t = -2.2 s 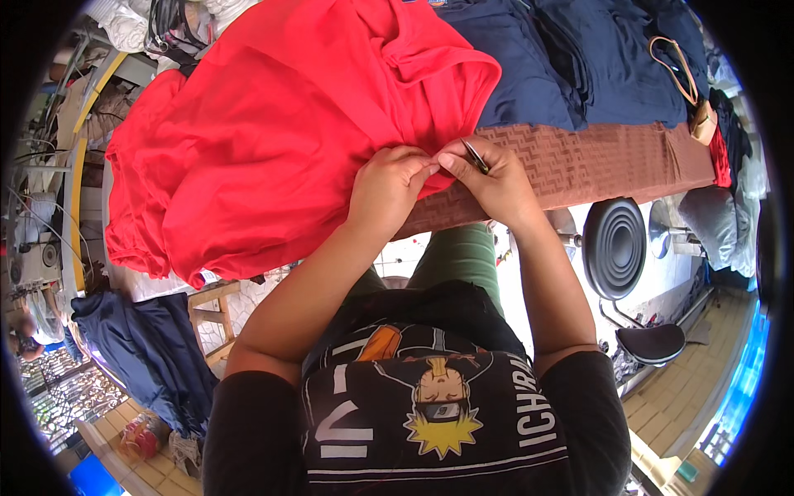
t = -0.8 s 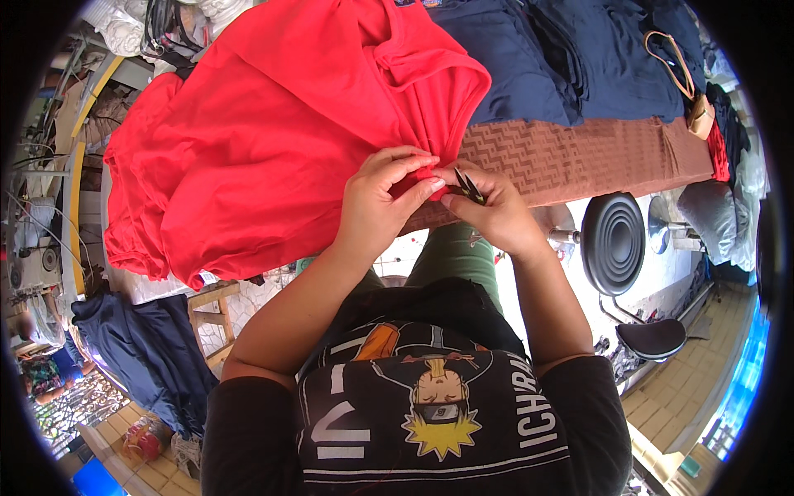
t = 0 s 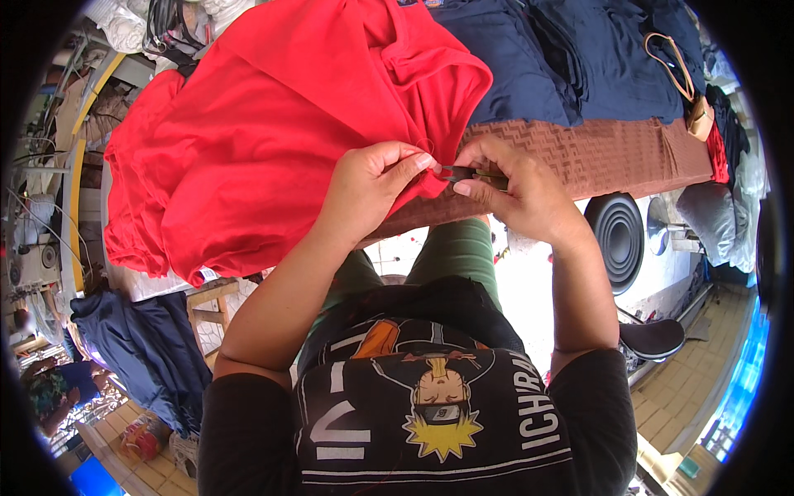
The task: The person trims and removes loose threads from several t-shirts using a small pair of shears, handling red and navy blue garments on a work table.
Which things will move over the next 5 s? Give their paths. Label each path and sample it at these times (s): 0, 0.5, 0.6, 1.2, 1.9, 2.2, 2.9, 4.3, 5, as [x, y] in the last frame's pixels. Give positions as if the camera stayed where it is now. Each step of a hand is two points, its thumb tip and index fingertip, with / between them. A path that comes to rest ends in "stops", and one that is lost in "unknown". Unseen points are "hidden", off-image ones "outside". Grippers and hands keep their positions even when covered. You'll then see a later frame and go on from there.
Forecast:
red t-shirt: [325, 130] [324, 130] [324, 130] [325, 131] [327, 130] [327, 130] [329, 132] [307, 139] [278, 163]
small thread shears: [469, 176] [463, 172] [463, 172] [462, 187] [465, 186] [468, 174] [489, 175] [452, 177] [505, 173]
left hand: [427, 160]/[429, 163] [435, 167]/[431, 166] [434, 168]/[431, 167] [413, 221]/[401, 188] [424, 173]/[420, 166] [421, 172]/[418, 164] [354, 272]/[342, 262] [361, 239]/[356, 236] [371, 234]/[363, 216]
right hand: [461, 187]/[469, 169] [452, 181]/[460, 166] [452, 181]/[460, 167] [435, 196]/[436, 179] [445, 195]/[451, 181] [458, 185]/[467, 168] [467, 189]/[474, 167] [438, 182]/[444, 163] [612, 477]/[594, 477]

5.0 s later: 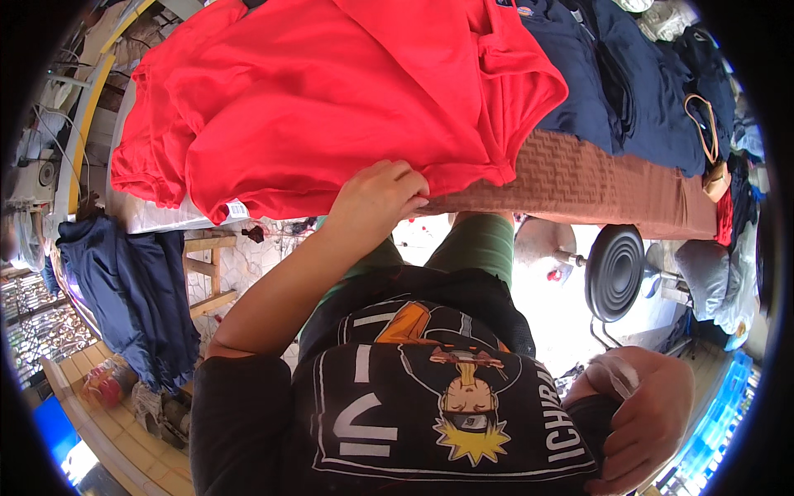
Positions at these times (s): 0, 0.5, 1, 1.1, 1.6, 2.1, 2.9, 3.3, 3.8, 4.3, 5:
red t-shirt: [366, 105] [370, 99] [370, 99] [370, 99] [370, 99] [397, 98] [391, 100] [355, 103] [355, 103] [355, 103] [395, 97]
small thread shears: [575, 178] [622, 188] [563, 158] [566, 155] [561, 150] [506, 182] [518, 174] [551, 156] [556, 145] [580, 159] [539, 184]
left hand: [422, 207]/[418, 186] [390, 239]/[392, 227] [372, 116]/[370, 104] [344, 135]/[341, 127] [324, 242]/[316, 227] [454, 175]/[451, 172] [439, 252]/[437, 243] [377, 146]/[374, 135] [254, 293]/[255, 289] [426, 167]/[446, 150] [452, 202]/[471, 198]
right hand: [623, 468]/[611, 464] [586, 199]/[593, 188] [545, 153]/[548, 153] [542, 147]/[544, 149] [532, 145]/[534, 137] [489, 186]/[488, 166] [504, 177]/[513, 164] [530, 160]/[542, 141] [535, 149]/[543, 131] [542, 149]/[552, 137] [506, 171]/[508, 163]

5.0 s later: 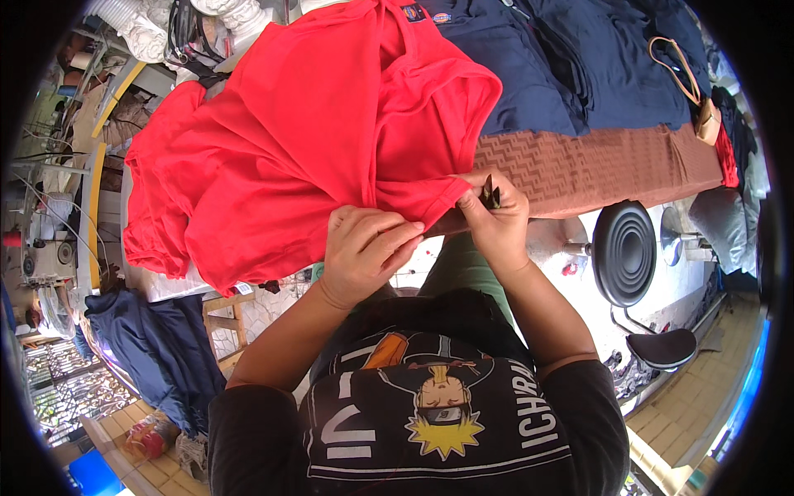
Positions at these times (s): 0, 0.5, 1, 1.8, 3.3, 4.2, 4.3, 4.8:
red t-shirt: [335, 149] [325, 122] [331, 111] [325, 155] [347, 149] [332, 144] [332, 140] [366, 110]
small thread shears: [490, 193] [501, 148] [551, 60] [486, 194] [692, 248] [556, 217] [545, 208] [638, 117]
left hand: [405, 235]/[415, 228] [362, 130]/[366, 116] [432, 8]/[433, 9] [415, 224]/[418, 190] [313, 134]/[311, 110] [380, 46]/[403, 15] [392, 51]/[427, 25] [237, 22]/outside
right hand: [453, 191]/[452, 182] [471, 149]/[471, 105] [533, 56]/[532, 33] [449, 199]/[455, 184] [681, 251]/[682, 253] [558, 228]/[548, 172] [533, 220]/[522, 166] [607, 112]/[606, 98]

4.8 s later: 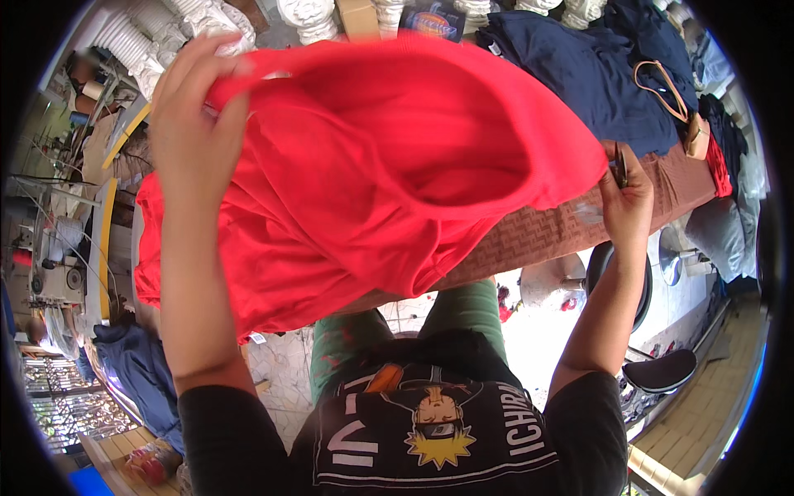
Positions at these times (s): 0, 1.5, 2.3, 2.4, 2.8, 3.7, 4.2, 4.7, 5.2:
red t-shirt: [366, 186] [369, 219] [344, 217] [338, 221] [342, 217] [360, 217] [357, 216] [349, 225] [358, 220]
small thread shears: [619, 166] [437, 260] [471, 260] [488, 245] [577, 204] [496, 204] [503, 197] [489, 233] [477, 208]
left hand: [249, 96]/[259, 74] [407, 250]/[405, 244] [273, 257]/[261, 250] [283, 258]/[272, 250] [341, 236]/[332, 229] [379, 226]/[373, 211] [282, 376]/[293, 324] [366, 267]/[361, 263] [350, 236]/[345, 222]
right hand: [589, 165]/[589, 151] [432, 269]/[432, 256] [460, 270]/[464, 247] [476, 248]/[479, 230] [560, 201]/[561, 182] [484, 205]/[483, 194] [486, 199]/[487, 192] [467, 240]/[467, 228] [456, 211]/[458, 203]

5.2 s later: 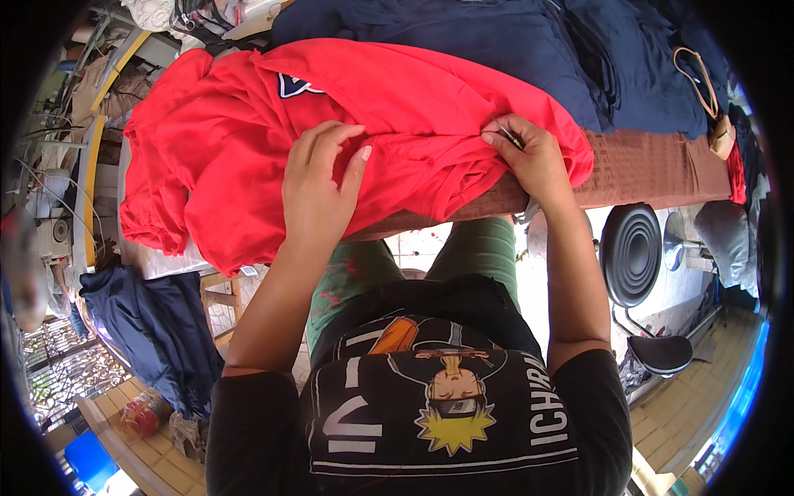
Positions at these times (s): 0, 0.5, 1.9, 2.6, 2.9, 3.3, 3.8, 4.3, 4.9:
small thread shears: [510, 136] [473, 178] [472, 156] [475, 155] [468, 157] [452, 173] [453, 177] [456, 178] [454, 187]
left hand: [365, 149]/[361, 131] [411, 154]/[412, 146] [389, 180]/[385, 189] [421, 199]/[422, 175] [416, 182]/[414, 171] [414, 172]/[405, 169] [411, 172]/[404, 169] [414, 171]/[407, 169] [411, 212]/[406, 186]
right hand: [486, 136]/[489, 128] [440, 183]/[453, 176] [449, 165]/[444, 157] [453, 166]/[460, 155] [447, 164]/[452, 145] [444, 180]/[439, 171] [439, 188]/[438, 178] [442, 190]/[440, 177] [447, 197]/[444, 181]

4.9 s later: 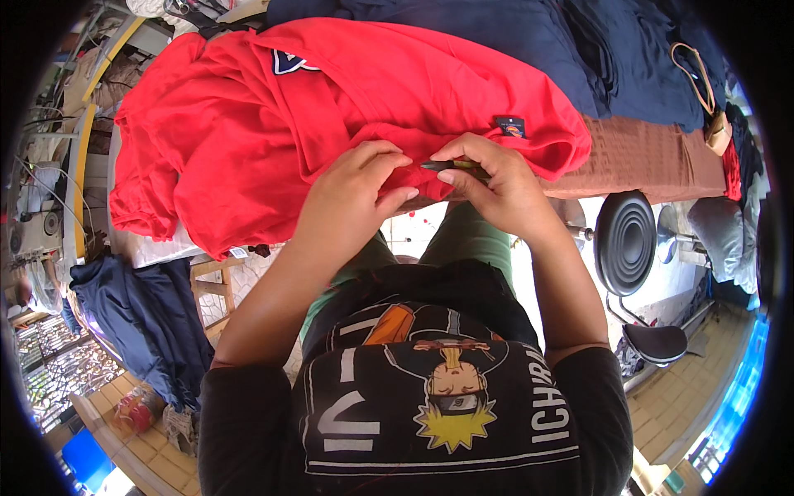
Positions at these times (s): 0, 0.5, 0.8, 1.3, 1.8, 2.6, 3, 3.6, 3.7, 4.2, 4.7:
small thread shears: [452, 165] [450, 165] [448, 166] [457, 165] [461, 161] [467, 174] [458, 174] [465, 176] [465, 182] [481, 158] [503, 136]
left hand: [407, 190]/[402, 163] [408, 172]/[400, 164] [405, 164]/[395, 158] [416, 196]/[392, 205] [413, 170]/[420, 148] [425, 166]/[415, 168] [426, 169]/[416, 167] [433, 167]/[418, 161] [432, 163]/[416, 165] [349, 154]/[358, 151] [389, 164]/[403, 140]
right hand: [444, 175]/[442, 159] [439, 174]/[438, 163] [439, 175]/[436, 162] [446, 172]/[444, 155] [434, 168]/[435, 155] [454, 185]/[450, 168] [450, 189]/[446, 171] [459, 192]/[455, 173] [459, 194]/[455, 175] [453, 172]/[453, 146] [464, 131]/[465, 122]

